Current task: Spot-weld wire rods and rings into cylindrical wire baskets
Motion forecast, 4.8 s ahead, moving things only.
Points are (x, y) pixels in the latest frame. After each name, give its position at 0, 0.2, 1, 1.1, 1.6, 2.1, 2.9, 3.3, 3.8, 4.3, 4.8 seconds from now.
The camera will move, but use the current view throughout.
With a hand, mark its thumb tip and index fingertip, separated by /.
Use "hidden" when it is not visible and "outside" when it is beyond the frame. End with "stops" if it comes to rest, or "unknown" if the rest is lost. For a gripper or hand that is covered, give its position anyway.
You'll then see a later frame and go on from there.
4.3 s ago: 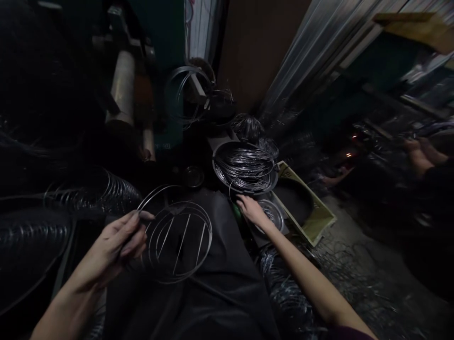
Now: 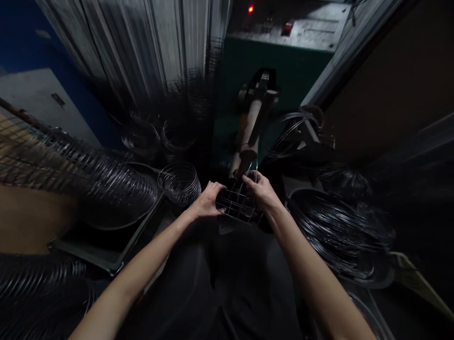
round wire basket with handle: (238, 202) (238, 198) (236, 191) (236, 191) (235, 194) (230, 193) (230, 192) (230, 209) (240, 224) (238, 287) (216, 321)
curved wire handle rod: (256, 172) (257, 168) (251, 173) (250, 174) (247, 176) hidden hidden (255, 178) (259, 195) (251, 195) (238, 220)
left hand: (224, 207)/(227, 191) (225, 203)/(227, 187) (226, 193)/(228, 176) (226, 193)/(228, 176) (223, 195)/(224, 178) (219, 192)/(219, 176) (219, 193)/(218, 177) (211, 208)/(217, 185) (242, 202)/(242, 211) (232, 192)/(229, 201) (223, 217)/(226, 215)
right hand: (242, 175)/(246, 177) (242, 171)/(246, 173) (240, 163)/(245, 165) (239, 164)/(245, 166) (246, 160)/(252, 164) (239, 158)/(246, 161) (239, 156)/(246, 158) (252, 174)/(253, 181) (272, 213)/(265, 203) (272, 215)/(265, 214) (251, 234)/(245, 226)

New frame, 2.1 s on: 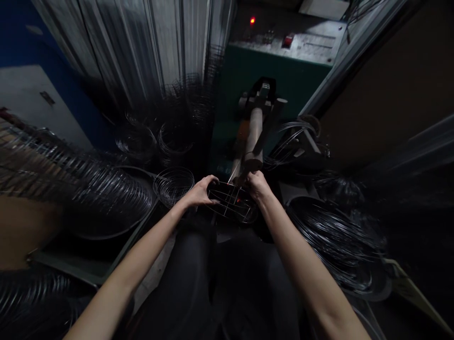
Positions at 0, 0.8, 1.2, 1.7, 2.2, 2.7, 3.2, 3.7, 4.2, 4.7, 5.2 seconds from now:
round wire basket with handle: (231, 202) (231, 201) (232, 220) (243, 238) (242, 311) outside outside outside outside outside outside
curved wire handle rod: hidden hidden (257, 187) (262, 206) (254, 206) (238, 230) (237, 232) (237, 229) (233, 230) (235, 231) (235, 237)
left hand: (220, 201)/(219, 184) (219, 202)/(218, 185) (211, 218)/(217, 193) (246, 214)/(244, 222) (235, 203)/(231, 212) (223, 228)/(225, 224) (224, 228)/(227, 225) (224, 229)/(227, 227) (218, 230)/(226, 227) (219, 231)/(228, 227) (222, 239)/(228, 235)
right hand: (241, 167)/(247, 169) (240, 164)/(247, 166) (254, 184)/(255, 190) (276, 226)/(268, 214) (276, 228)/(268, 226) (253, 246)/(246, 236) (252, 246)/(246, 234) (249, 243)/(243, 232) (250, 243)/(241, 229) (249, 245)/(240, 231) (249, 252)/(240, 237)

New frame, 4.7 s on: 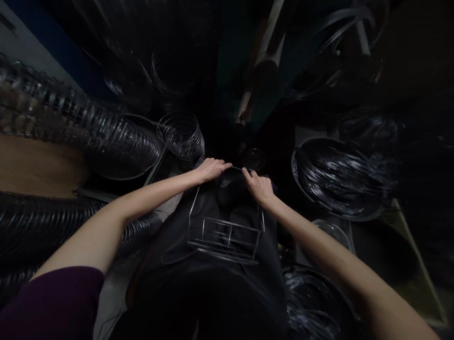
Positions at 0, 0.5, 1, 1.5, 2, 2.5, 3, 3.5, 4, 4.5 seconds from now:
round wire basket with handle: (223, 238) (224, 245) (221, 268) (222, 245) (228, 208) (232, 201) (231, 198) (228, 193) (225, 190) (233, 200)
curved wire handle rod: (237, 167) (237, 172) (236, 183) (235, 155) (243, 121) (243, 116) (243, 116) (242, 115) (244, 115) (254, 112)
left hand: (221, 167)/(230, 164) (224, 173)/(230, 171) (223, 184)/(229, 181) (225, 159)/(228, 156) (226, 123)/(230, 126) (227, 118)/(232, 121) (230, 117)/(231, 121) (226, 116)/(226, 120) (226, 115)/(225, 120) (185, 144)/(196, 145)
right hand: (249, 178)/(243, 167) (249, 183)/(242, 173) (249, 194)/(242, 184) (253, 170)/(242, 156) (260, 134)/(250, 122) (263, 129)/(252, 117) (262, 127)/(253, 116) (257, 122)/(255, 122) (262, 123)/(257, 133) (293, 145)/(283, 152)

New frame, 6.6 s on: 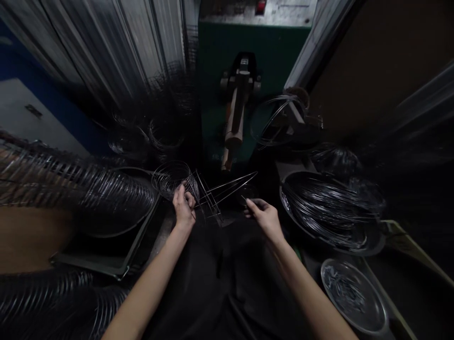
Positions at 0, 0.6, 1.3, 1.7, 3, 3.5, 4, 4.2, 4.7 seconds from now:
round wire basket with handle: (206, 198) (204, 188) (200, 188) (199, 191) (211, 202) (210, 218) (216, 217) (214, 213) (209, 204)
curved wire handle rod: (234, 190) (231, 182) (227, 179) (226, 181) (238, 186) (230, 187) (241, 204) (237, 203) (235, 192)
short wire piece: (245, 198) (231, 178) (229, 173) (227, 173) hidden hidden hidden hidden hidden
left hand: (184, 185)/(186, 183) (185, 176)/(188, 177) (184, 170)/(188, 174) (184, 169)/(187, 175) (200, 222)/(198, 208) (193, 203)/(193, 210) (200, 204)/(201, 214) (196, 204)/(197, 213) (192, 198)/(193, 206)
right hand: (245, 198)/(246, 201) (230, 180)/(235, 183) (228, 174)/(234, 177) (229, 173)/(233, 176) (225, 202)/(223, 205) (291, 251)/(287, 244) (264, 216)/(259, 200) (253, 207)/(244, 203) (339, 282)/(345, 286)

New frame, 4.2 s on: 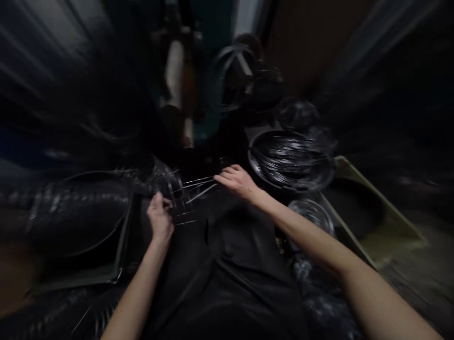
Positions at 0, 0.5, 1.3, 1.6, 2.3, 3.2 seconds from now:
round wire basket with handle: (181, 196) (176, 189) (172, 186) (163, 182) (161, 180) (159, 183)
curved wire handle rod: (202, 179) (201, 170) (194, 162) (186, 161) (179, 156) (174, 151)
short wire piece: hidden hidden (218, 179) (194, 162) (186, 155) (182, 150)
left hand: (158, 193)/(164, 202) (154, 188)/(160, 196) (148, 187)/(156, 195) (141, 186)/(151, 195) (139, 183)/(149, 192) (134, 179)/(144, 188)
right hand: (218, 179)/(210, 178) (301, 217)/(305, 218) (222, 180)/(224, 182) (193, 162)/(199, 164) (184, 157)/(193, 159) (181, 151)/(187, 154)

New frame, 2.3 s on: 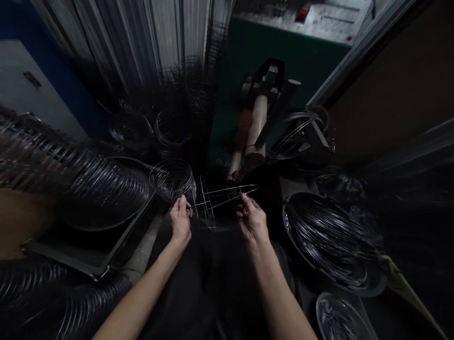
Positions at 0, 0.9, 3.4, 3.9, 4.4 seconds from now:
right hand: (240, 193)/(244, 197) (239, 186)/(241, 189) (258, 272)/(253, 260) (360, 283)/(354, 271) (355, 250)/(345, 246)

